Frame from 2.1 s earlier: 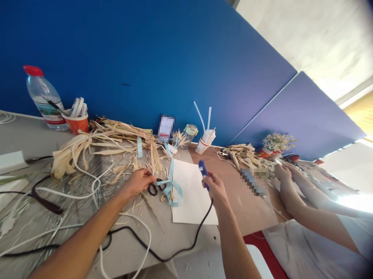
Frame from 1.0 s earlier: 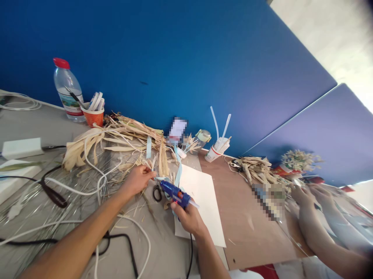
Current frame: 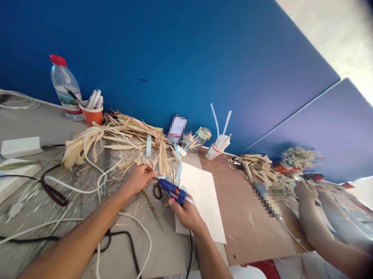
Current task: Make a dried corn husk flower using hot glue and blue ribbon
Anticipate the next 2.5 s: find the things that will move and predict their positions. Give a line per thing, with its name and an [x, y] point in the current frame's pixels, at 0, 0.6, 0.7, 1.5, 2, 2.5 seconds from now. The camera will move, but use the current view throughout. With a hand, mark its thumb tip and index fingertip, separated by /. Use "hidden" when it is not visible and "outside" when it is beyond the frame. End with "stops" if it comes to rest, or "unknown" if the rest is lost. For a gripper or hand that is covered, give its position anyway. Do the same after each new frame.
blue hot glue gun: [174, 192] [177, 194] [177, 192] [183, 195] [175, 192] [176, 193]
right hand: [171, 200]/[170, 200] [171, 200]/[171, 202] [172, 200]/[172, 203] [178, 201]/[177, 205] [172, 200]/[171, 203] [172, 200]/[170, 203]

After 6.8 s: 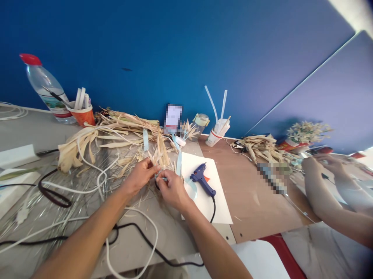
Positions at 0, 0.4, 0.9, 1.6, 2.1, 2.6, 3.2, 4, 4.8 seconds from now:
right hand: [158, 179]/[157, 181] [159, 182]/[157, 180] [162, 176]/[162, 178] [157, 178]/[156, 180] [160, 177]/[160, 180] [159, 177]/[162, 178] [167, 173]/[168, 173] [172, 167]/[171, 168] [173, 167]/[172, 168]

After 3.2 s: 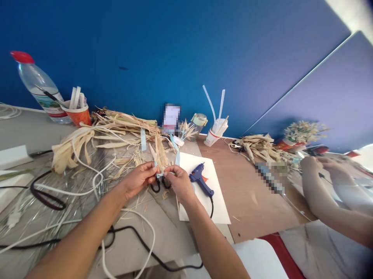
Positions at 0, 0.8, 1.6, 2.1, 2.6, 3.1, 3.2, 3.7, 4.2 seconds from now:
right hand: [164, 173]/[165, 173] [170, 167]/[169, 169] [170, 167]/[169, 169] [167, 166]/[161, 169] [160, 175]/[160, 179] [163, 174]/[162, 179] [162, 174]/[162, 180] [161, 175]/[161, 181] [160, 177]/[158, 182]

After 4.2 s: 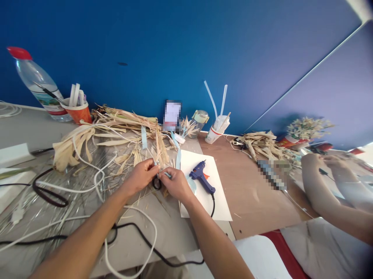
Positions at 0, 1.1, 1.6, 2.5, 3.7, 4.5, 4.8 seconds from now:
short light blue ribbon piece: [161, 170] [160, 172] [162, 171] [159, 165] [161, 168] [156, 157] [157, 157]
left hand: [160, 166]/[154, 172] [163, 168]/[159, 173] [162, 169]/[160, 171] [156, 162]/[153, 162] [157, 164]/[154, 166] [150, 157]/[149, 158] [151, 156]/[149, 158]
right hand: [162, 175]/[159, 179] [162, 172]/[164, 177] [165, 169]/[166, 172] [197, 170]/[193, 167] [174, 165]/[164, 163] [159, 178]/[162, 176] [160, 180]/[161, 174]

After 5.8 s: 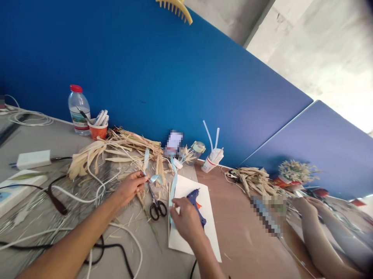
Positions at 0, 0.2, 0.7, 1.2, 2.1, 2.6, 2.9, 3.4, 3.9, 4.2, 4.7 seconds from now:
blue hot glue gun: [194, 201] [192, 198] [191, 199] [193, 200] [173, 193] [171, 194] [169, 194] [156, 208] [168, 199] stops
right hand: [173, 207]/[170, 202] [194, 204]/[195, 195] [194, 208]/[198, 193] [198, 208]/[197, 203] [170, 206]/[166, 204] [169, 208]/[165, 206] [168, 208]/[164, 206] [169, 218]/[161, 204] [167, 209]/[168, 209] stops

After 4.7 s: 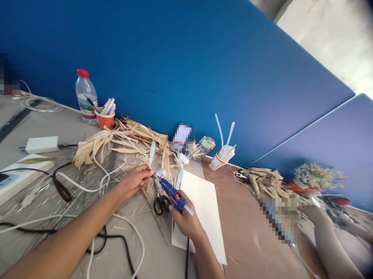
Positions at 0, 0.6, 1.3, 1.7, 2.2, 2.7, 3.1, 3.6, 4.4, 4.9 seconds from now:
blue hot glue gun: [174, 196] [173, 196] [172, 196] [172, 195] [173, 195] [176, 195] [176, 194] [189, 192] [197, 200] [200, 199]
short light blue ribbon piece: [160, 172] [160, 172] [161, 172] [160, 173] [161, 173] [161, 173] [161, 173] [161, 172] [163, 180] [161, 185]
left hand: [156, 172]/[153, 173] [157, 172]/[154, 174] [156, 172]/[154, 174] [157, 173]/[154, 174] [156, 172]/[154, 174] [157, 173]/[154, 174] [158, 173]/[154, 175] [157, 171]/[154, 173] [161, 178]/[159, 179] [163, 180]/[160, 183]
right hand: [173, 206]/[173, 206] [174, 206]/[174, 206] [173, 207]/[174, 206] [173, 206]/[174, 205] [174, 206]/[175, 206] [174, 205]/[173, 201] [174, 205]/[173, 201] [184, 202]/[184, 198] [197, 188]/[193, 183] [166, 186]/[165, 191]

